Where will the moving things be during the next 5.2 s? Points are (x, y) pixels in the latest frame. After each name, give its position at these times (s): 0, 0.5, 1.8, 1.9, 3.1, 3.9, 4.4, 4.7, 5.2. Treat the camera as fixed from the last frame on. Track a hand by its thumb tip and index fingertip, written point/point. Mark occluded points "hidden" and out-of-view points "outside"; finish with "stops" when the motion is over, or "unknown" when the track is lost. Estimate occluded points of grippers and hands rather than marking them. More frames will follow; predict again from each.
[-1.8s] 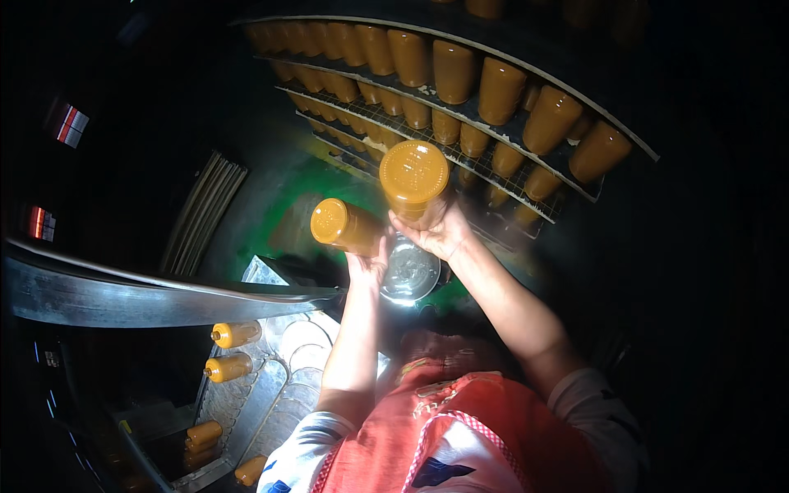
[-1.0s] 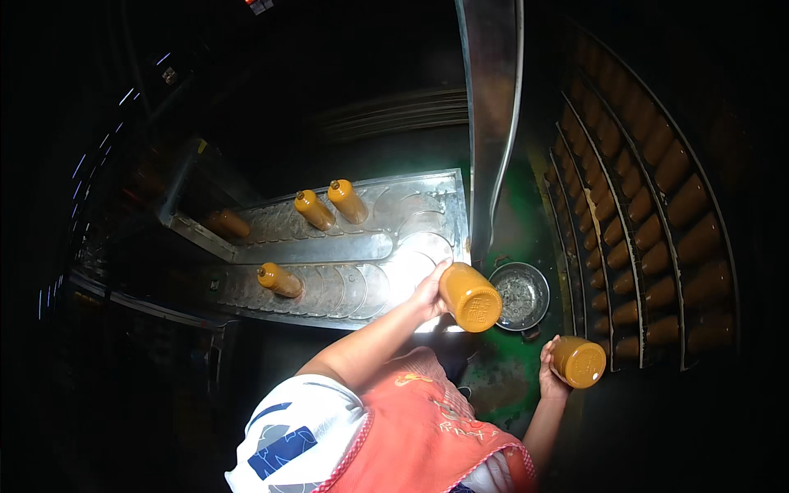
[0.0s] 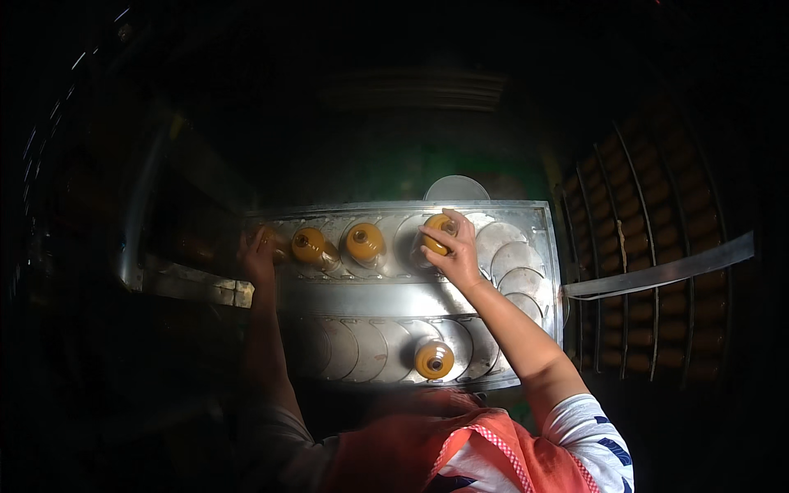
amber glass bottle: (269, 244) (315, 271) hidden hidden hidden hidden hidden hidden hidden
amber glass bottle: (438, 235) (448, 253) hidden hidden hidden hidden hidden hidden hidden
amber glass bottle: hidden hidden (731, 312) (731, 312) (672, 293) (633, 276) (594, 353) (527, 271) (471, 228)
amber glass bottle: hidden hidden (734, 334) (734, 334) (696, 322) (665, 302) (605, 392) (598, 386) (552, 243)
left hand: (267, 240)/(260, 229) (488, 311)/(493, 303) (731, 316)/(738, 309) (732, 318)/(738, 311) (667, 285)/(668, 288) (625, 275)/(629, 282) (583, 319)/(584, 318) (515, 245)/(506, 230) (463, 232)/(463, 219)
right hand: (427, 252)/(424, 230) (507, 308)/(502, 296) (732, 339)/(737, 335) (732, 333)/(738, 330) (697, 335)/(694, 322) (664, 310)/(657, 296) (603, 389)/(597, 380) (613, 381)/(605, 371) (534, 246)/(541, 227)

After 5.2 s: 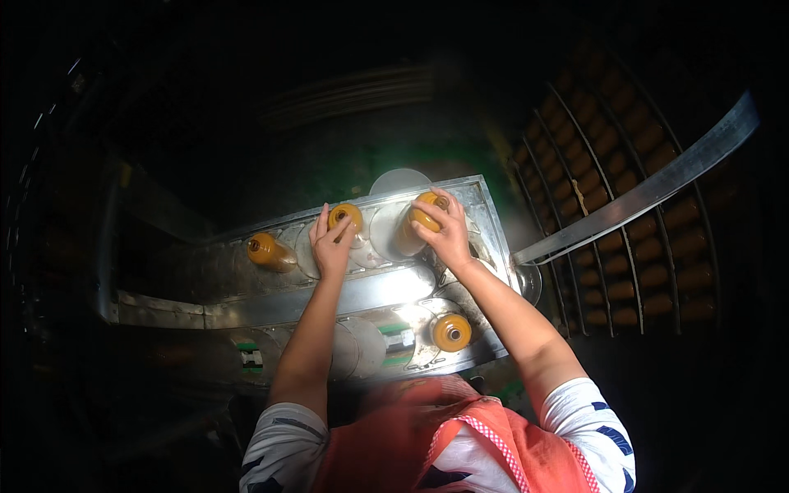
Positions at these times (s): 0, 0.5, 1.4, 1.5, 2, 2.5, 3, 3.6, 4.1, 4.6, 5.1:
amber glass bottle: (345, 224) (327, 250) hidden hidden hidden hidden hidden hidden hidden hidden hidden
amber glass bottle: (423, 218) (370, 245) hidden hidden hidden hidden hidden hidden hidden hidden hidden
amber glass bottle: hidden hidden (744, 231) (745, 227) (744, 240) (749, 261) (746, 261) (686, 263) (600, 235) (589, 230) (518, 330)
amber glass bottle: hidden hidden (756, 257) (756, 257) (756, 257) (744, 248) (751, 294) (728, 296) (651, 255) (649, 265) (610, 366)
left hand: (351, 229)/(348, 217) (395, 292)/(403, 287) (750, 241)/(754, 231) (750, 239)/(754, 229) (745, 243)/(752, 234) (743, 264)/(751, 248) (745, 268)/(753, 257) (686, 235)/(680, 227) (588, 230)/(598, 236) (578, 232)/(591, 238) (482, 284)/(490, 275)
right hand: (416, 226)/(416, 204) (406, 281)/(394, 265) (666, 407)/(666, 404) (664, 410)/(664, 406) (730, 316)/(734, 309) (747, 234)/(749, 228) unknown

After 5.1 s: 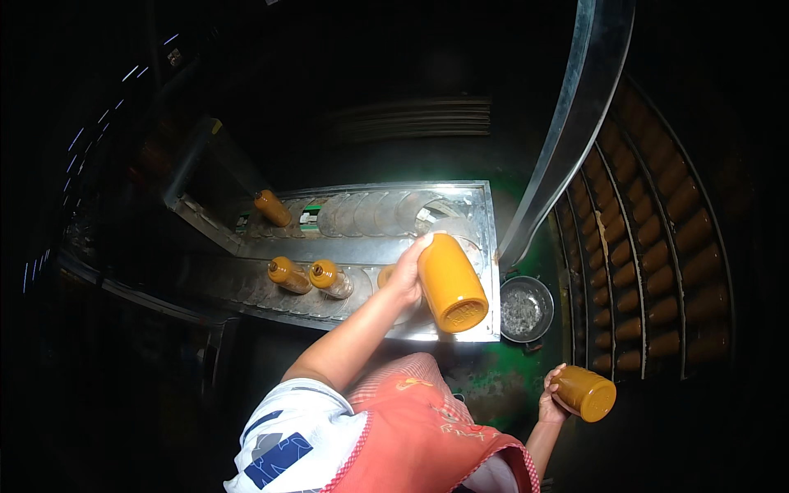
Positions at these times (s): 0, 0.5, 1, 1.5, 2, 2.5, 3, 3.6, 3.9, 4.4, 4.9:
amber glass bottle: (451, 282) (329, 192) (285, 196) (285, 196) (285, 196) hidden hidden hidden hidden hidden hidden
amber glass bottle: (582, 392) (467, 294) (337, 192) (310, 203) (310, 203) hidden hidden hidden hidden hidden hidden
amber glass bottle: hidden hidden hidden hidden hidden (761, 226) (761, 226) hidden hidden (640, 231) (592, 226)
amber glass bottle: hidden hidden hidden hidden hidden hidden hidden hidden hidden (694, 250) (652, 243)
left hand: (427, 232)/(442, 234) (338, 192)/(336, 178) (281, 220)/(282, 210) (415, 281)/(421, 277) (674, 286)/(680, 280) unknown
right hand: (581, 383)/(572, 364) (519, 291)/(516, 273) (331, 204)/(329, 191) (426, 271)/(420, 259) (644, 421)/(649, 412) (707, 425)/(710, 418) unknown

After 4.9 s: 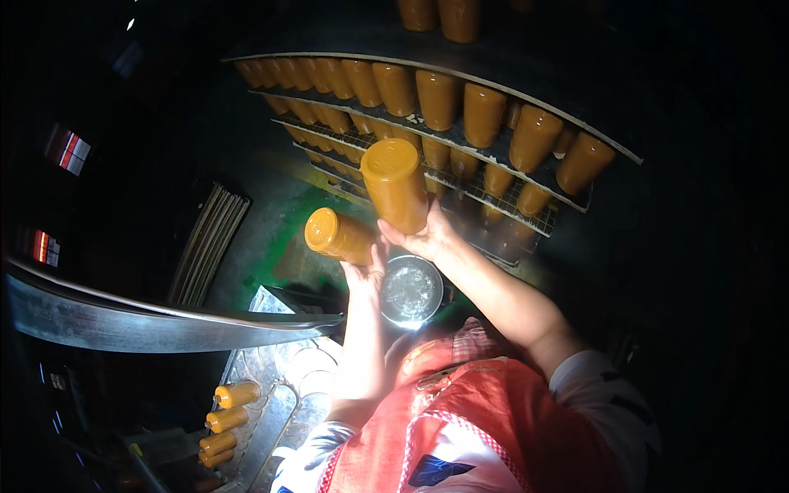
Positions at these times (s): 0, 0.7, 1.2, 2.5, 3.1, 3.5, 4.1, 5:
amber glass bottle: (340, 235) (361, 311) (257, 421) (210, 441) hidden hidden hidden hidden
amber glass bottle: (396, 185) (471, 250) (481, 340) (223, 424) hidden hidden hidden hidden
amber glass bottle: (459, 18) (459, 18) (459, 18) (459, 18) (459, 18) (459, 9) (467, 3) (366, 219)
amber glass bottle: outside outside outside outside outside outside outside (428, 159)
left hand: (336, 243)/(363, 231) (355, 300)/(372, 285) (237, 422)/(231, 416) (337, 371)/(340, 365) (451, 30)/(452, 15) outside outside (354, 227)/(376, 218)
right hand: (424, 188)/(395, 196) (474, 247)/(447, 252) (483, 320)/(462, 329) (376, 339)/(365, 335) (649, 197)/(647, 187) (592, 29)/(585, 4) outside (473, 145)/(436, 155)

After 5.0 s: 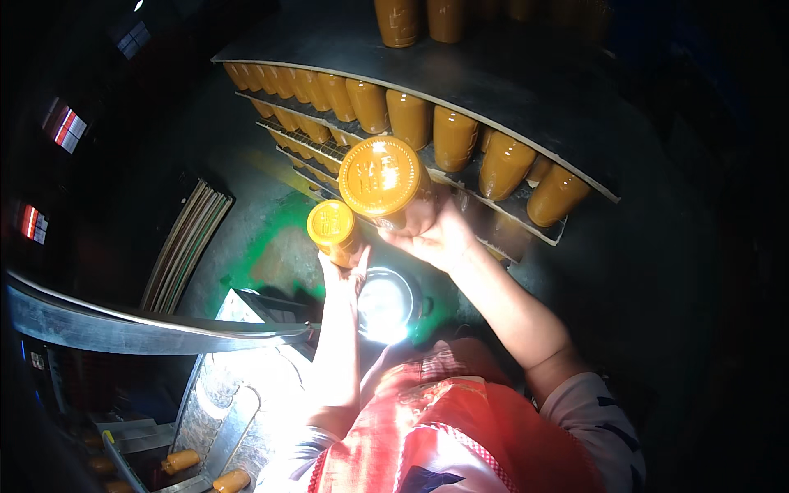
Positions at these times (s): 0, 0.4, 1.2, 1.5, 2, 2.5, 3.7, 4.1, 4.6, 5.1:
amber glass bottle: (334, 232) (308, 257) (309, 403) (207, 416) (183, 393) (173, 416) hidden hidden hidden hidden
amber glass bottle: (386, 185) (352, 221) (465, 354) (437, 382) (191, 386) (186, 399) hidden hidden hidden hidden
amber glass bottle: (397, 21) hidden hidden hidden hidden hidden (410, 14) (406, 15) (393, 50) (320, 223)
amber glass bottle: (446, 18) (446, 18) (446, 18) (446, 18) (446, 18) (446, 18) (446, 18) (445, 23) (480, 32) (374, 115)
left hand: (321, 239)/(344, 232) (311, 260)/(330, 251) (268, 381)/(282, 372) (192, 405)/(186, 400) (194, 389)/(189, 384) (224, 414)/(220, 410) (413, 2)/outside (419, 7)/outside (375, 46)/(353, 25) (307, 237)/(323, 226)
right hand: (433, 173)/(396, 181) (380, 219)/(352, 223) (467, 346)/(441, 349) (453, 372)/(435, 369) (203, 385)/(190, 375) (211, 403)/(205, 399) (522, 71)/(514, 38) (432, 7)/outside (505, 11)/outside (449, 95)/(418, 112)

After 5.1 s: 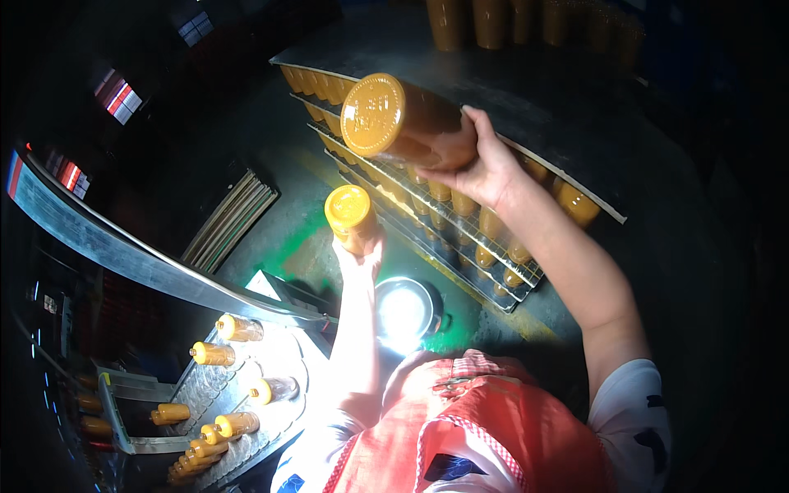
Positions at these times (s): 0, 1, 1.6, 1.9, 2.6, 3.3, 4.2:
amber glass bottle: (353, 218) (330, 269) (205, 391) (188, 360) (172, 375) (172, 375) hidden
amber glass bottle: (407, 123) (391, 225) (444, 361) (340, 383) (202, 331) (185, 358) hidden
left hand: (339, 229)/(356, 222) (333, 273)/(355, 265) (189, 382)/(188, 371) (196, 349)/(186, 342) (198, 404)/(195, 399) (297, 378)/(298, 370) (436, 7)/outside
right hand: (467, 109)/(444, 124) (406, 228)/(376, 233) (451, 350)/(428, 349) (360, 358)/(346, 344) (216, 330)/(209, 321) (421, 347)/(414, 338) (666, 281)/(660, 274)

